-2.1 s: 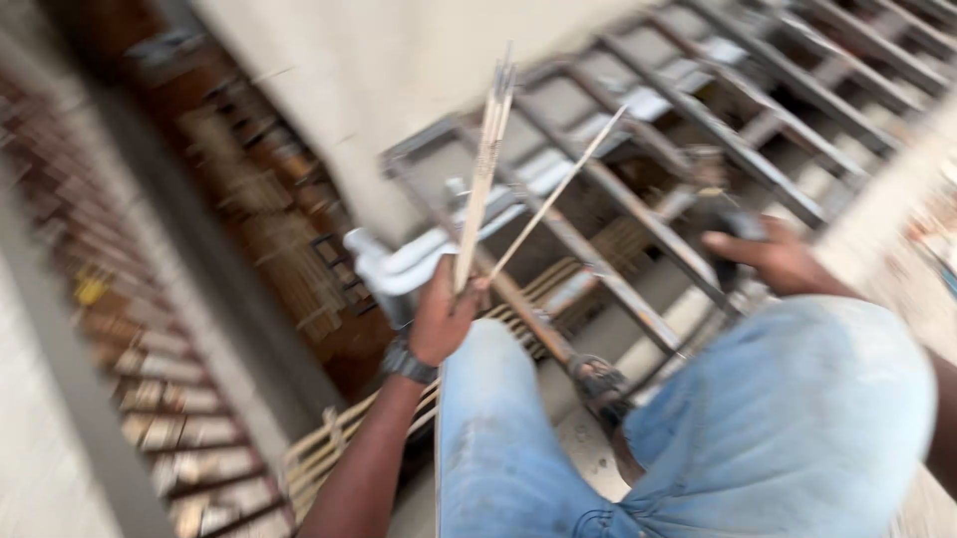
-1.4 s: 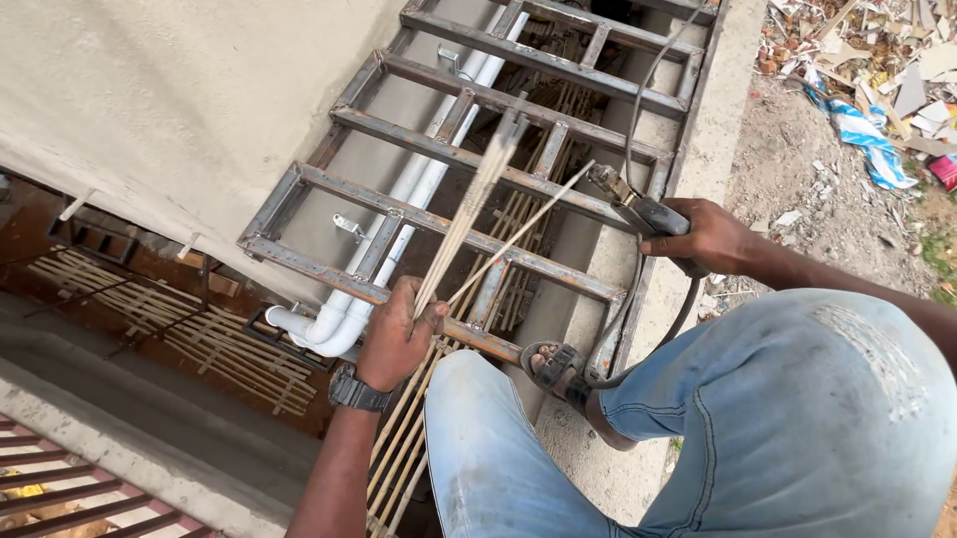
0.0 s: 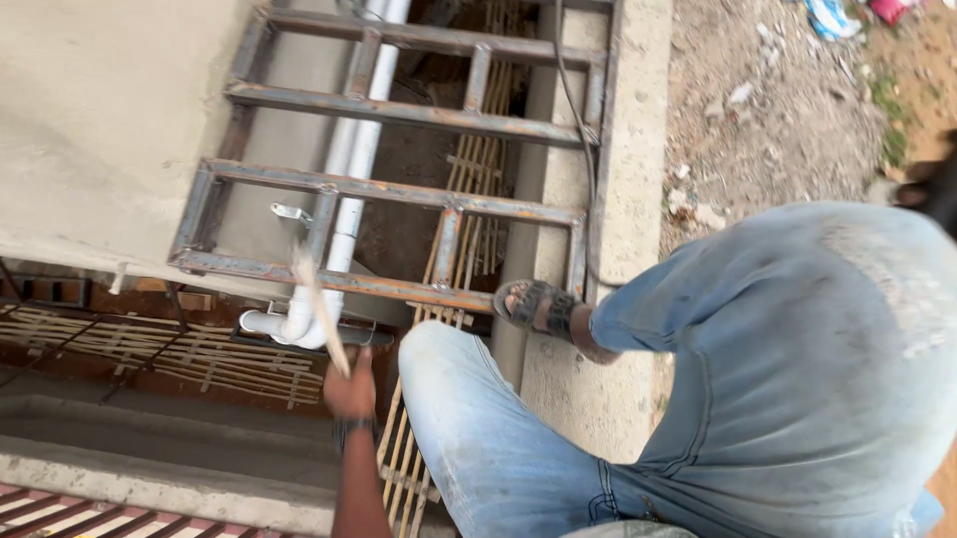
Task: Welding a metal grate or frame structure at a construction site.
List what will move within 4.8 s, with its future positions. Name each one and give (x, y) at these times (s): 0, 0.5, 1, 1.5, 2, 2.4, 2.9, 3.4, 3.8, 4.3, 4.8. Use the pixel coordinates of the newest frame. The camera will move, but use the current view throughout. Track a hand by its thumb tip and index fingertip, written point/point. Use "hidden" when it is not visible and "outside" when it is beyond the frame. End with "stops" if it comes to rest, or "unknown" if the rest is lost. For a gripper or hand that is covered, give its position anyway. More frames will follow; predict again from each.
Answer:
bundle of welding rods: (321, 314) (421, 248) (413, 257) (486, 233) (552, 261) (551, 269) (560, 260) stops
black electrode holder with cable: hidden hidden (872, 345) (820, 427) (790, 425) (777, 431) (762, 450) (751, 464) (756, 478) (763, 486) (766, 484)
single welding electrode rod: hidden hidden (733, 254) (702, 332) (689, 325) (678, 336) (664, 351) (659, 362) (660, 371) (656, 386) (663, 387)
left hand: (369, 352)/(355, 355) (438, 295)/(401, 279) (431, 304)/(404, 300) (484, 281)/(472, 277) (521, 287)/(515, 283) (520, 292)/(512, 281) (525, 289)/(516, 287) stops

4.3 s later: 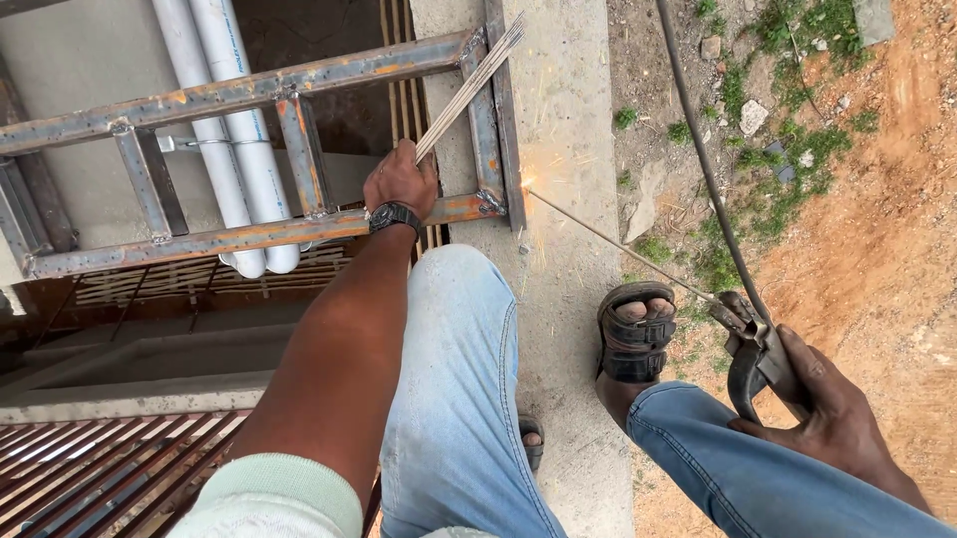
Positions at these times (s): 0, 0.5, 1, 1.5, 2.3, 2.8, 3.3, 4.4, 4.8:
black electrode holder with cable: (764, 356) (767, 355) (749, 356) (738, 358) (737, 356) (738, 357) (735, 355) (780, 327) (761, 334)
single welding electrode rod: (619, 247) (627, 248) (612, 243) (601, 249) (599, 249) (602, 252) (597, 250) (641, 210) (623, 230)
right hand: (739, 425)/(778, 329) (742, 425)/(790, 331) (742, 427)/(779, 330) (737, 426)/(757, 332) (733, 424)/(756, 331) (738, 427)/(756, 335) (733, 423)/(750, 330) (750, 396)/(812, 300) (736, 404)/(788, 309)

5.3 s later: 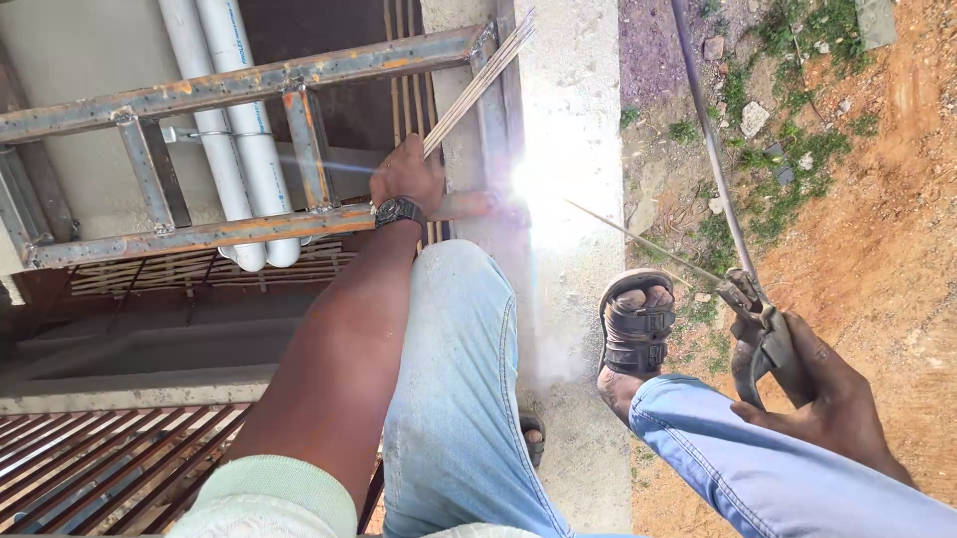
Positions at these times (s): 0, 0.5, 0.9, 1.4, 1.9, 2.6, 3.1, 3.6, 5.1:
bundle of welding rods: (473, 93) (472, 94) (472, 95) (472, 90) (478, 88) (466, 150) hidden hidden hidden
black electrode holder with cable: (766, 341) (760, 342) (860, 282) (768, 186) (767, 105) outside hidden hidden hidden
single welding electrode rod: (634, 236) (629, 238) (778, 105) (676, 12) outside outside outside hidden hidden
left hand: (433, 153)/(420, 154) (433, 156)/(420, 156) (434, 155)/(422, 150) (434, 146)/(424, 151) (439, 142)/(424, 139) (422, 213)/(413, 220) unknown
right hand: (739, 407)/(787, 313) (735, 405)/(785, 313) (800, 330)/(881, 261) (746, 214)/(790, 157) (733, 146)/(770, 89) outside outside unknown

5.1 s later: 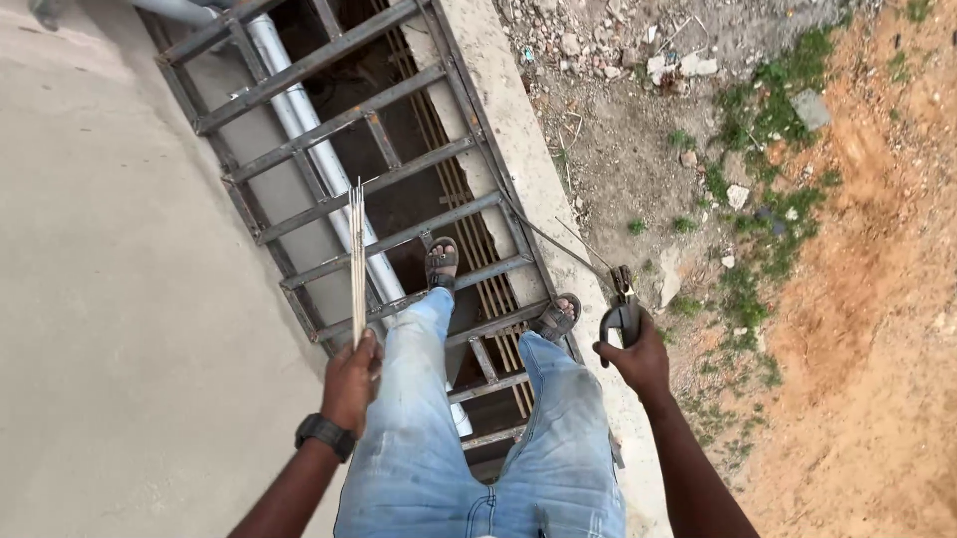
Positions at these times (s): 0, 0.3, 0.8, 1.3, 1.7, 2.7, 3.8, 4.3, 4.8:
bundle of welding rods: (359, 276) (440, 218) (464, 203) (476, 212) (479, 216) (483, 218) (485, 218) (485, 217) (477, 218)
black electrode holder with cable: (622, 311) (589, 260) (559, 232) (554, 234) (554, 230) (555, 230) (565, 238) stops
single welding electrode rod: (586, 247) (562, 198) (538, 179) (534, 187) (535, 182) (537, 182) (545, 188) (547, 192) (539, 188)
left hand: (367, 330)/(379, 353) (450, 263)/(456, 283) (472, 231)/(479, 247) (482, 236)/(485, 254) (485, 240)/(488, 257) (488, 242)/(491, 260) (489, 244)/(491, 262) (488, 243)/(490, 260) (481, 240)/(483, 256)
right hand: (596, 346)/(625, 308) (567, 290)/(607, 258) (536, 252)/(575, 229) (532, 253)/(569, 229) (531, 249)/(569, 227) (533, 247)/(571, 226) (551, 246)/(577, 235) (559, 244)/(573, 238) (555, 244)/(564, 238)

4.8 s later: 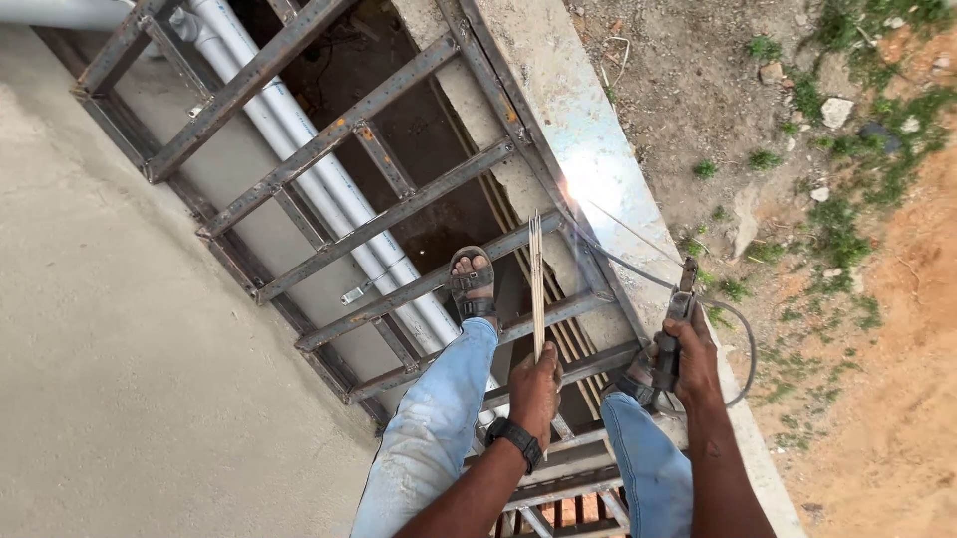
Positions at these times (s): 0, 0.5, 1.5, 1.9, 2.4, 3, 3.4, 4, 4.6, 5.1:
bundle of welding rods: (538, 306) (426, 361) outside outside outside outside outside outside outside outside
black electrode holder with cable: (679, 317) outside outside outside outside outside outside outside outside outside
single welding electrode rod: (628, 229) (875, 72) outside outside outside outside outside outside outside outside
left hand: (550, 345)/(555, 373) (429, 406)/(442, 448) outside outside outside outside outside outside outside outside
right hand: (667, 327)/(675, 306) (855, 470)/outside unknown

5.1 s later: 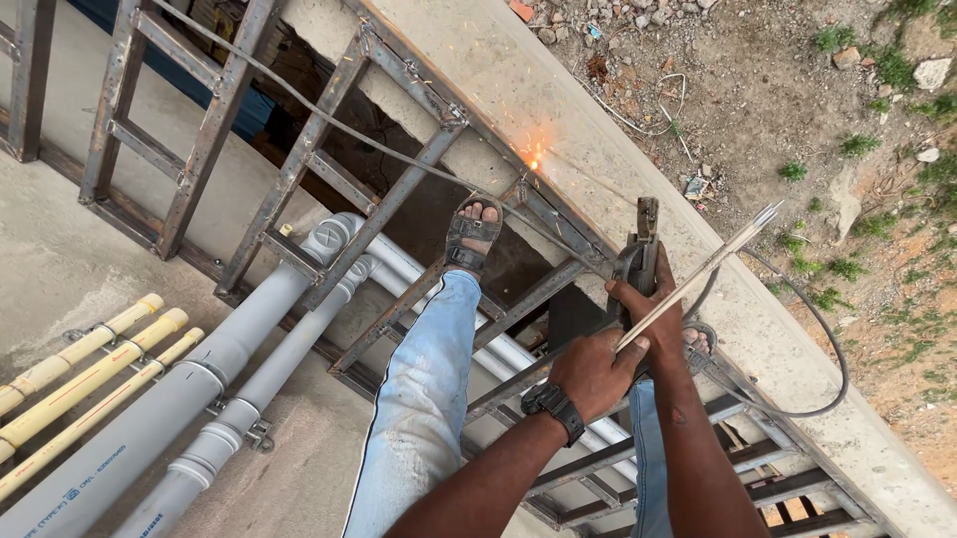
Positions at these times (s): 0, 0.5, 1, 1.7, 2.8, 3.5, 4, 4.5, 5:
bundle of welding rods: (694, 279) (697, 278) (698, 277) (699, 279) (663, 278) (3, 259) outside hidden outside
black electrode holder with cable: (640, 257) (636, 257) (640, 257) (644, 260) (696, 274) (864, 407) outside outside outside
single welding electrode rod: (594, 178) (586, 188) (591, 189) (594, 191) (652, 151) (743, 191) outside outside outside
left hand: (645, 343)/(625, 352) (647, 343)/(627, 361) (650, 342)/(632, 351) (649, 341)/(633, 349) (618, 337)/(602, 344) (65, 329)/(107, 360) outside outside outside
right hand: (610, 286)/(636, 249) (612, 285)/(654, 248) (617, 284)/(647, 247) (622, 283)/(650, 251) (671, 287)/(711, 249) (719, 450)/(825, 377) (360, 50)/outside outside outside

